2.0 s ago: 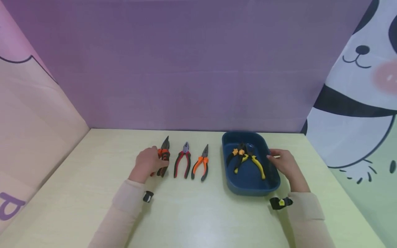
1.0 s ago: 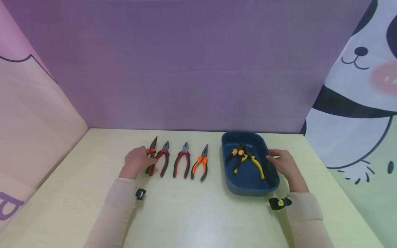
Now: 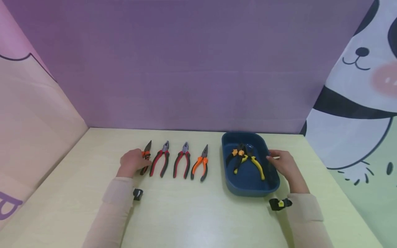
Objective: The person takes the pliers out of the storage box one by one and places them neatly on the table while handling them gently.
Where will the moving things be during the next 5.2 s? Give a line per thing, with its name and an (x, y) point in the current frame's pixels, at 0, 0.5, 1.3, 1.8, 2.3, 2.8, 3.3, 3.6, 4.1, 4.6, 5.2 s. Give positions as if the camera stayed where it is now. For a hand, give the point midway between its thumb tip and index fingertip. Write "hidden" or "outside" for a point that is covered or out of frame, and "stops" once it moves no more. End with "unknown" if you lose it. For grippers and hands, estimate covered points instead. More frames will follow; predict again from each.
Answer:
left hand: (146, 163) (146, 163) (146, 164) (145, 164) (145, 161) (147, 156) (155, 152) (161, 152) (179, 157) (195, 155) (218, 156)

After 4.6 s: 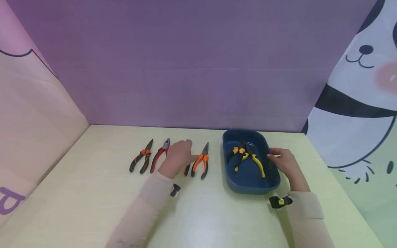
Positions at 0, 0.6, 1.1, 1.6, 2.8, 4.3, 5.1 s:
left hand: (196, 152) (218, 153) (233, 154) (241, 158) stops

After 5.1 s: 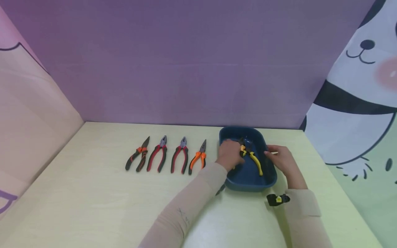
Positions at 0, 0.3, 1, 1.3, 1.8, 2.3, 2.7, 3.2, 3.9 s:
black and pale orange combination pliers: (241, 148) (243, 148) (245, 145) (245, 143) (242, 143) (231, 145) (218, 145) (203, 147) (188, 151)
left hand: (240, 158) (241, 156) (243, 154) (242, 155) (238, 156) (226, 156) (215, 157) (200, 158) (186, 158)

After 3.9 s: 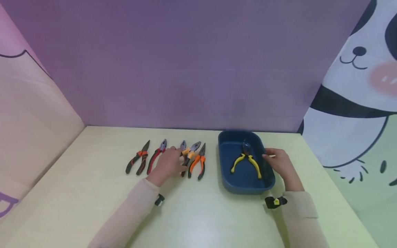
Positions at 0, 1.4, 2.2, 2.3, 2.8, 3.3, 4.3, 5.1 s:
black and pale orange combination pliers: (187, 154) (161, 151) (149, 150) (147, 150) (140, 150) (132, 150) (123, 152) (123, 155)
left hand: (185, 161) (159, 162) (147, 159) (145, 159) (137, 159) (131, 159) (122, 161) (121, 165)

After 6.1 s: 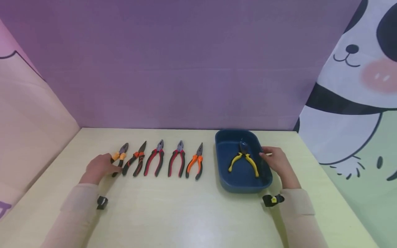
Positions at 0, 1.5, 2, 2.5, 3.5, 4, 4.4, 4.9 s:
left hand: (116, 167) (145, 157) (157, 158) (174, 157) (202, 162) (215, 160) (224, 160) (234, 163)

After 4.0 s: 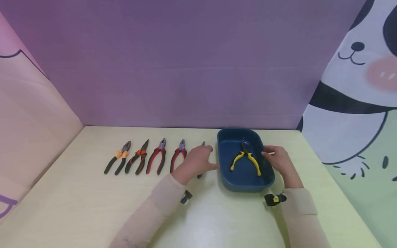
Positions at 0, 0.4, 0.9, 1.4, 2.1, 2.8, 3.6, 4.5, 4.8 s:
left hand: (217, 159) (226, 159) (236, 162) (243, 165) (247, 166) (253, 164) (253, 165) (250, 166) (249, 166)

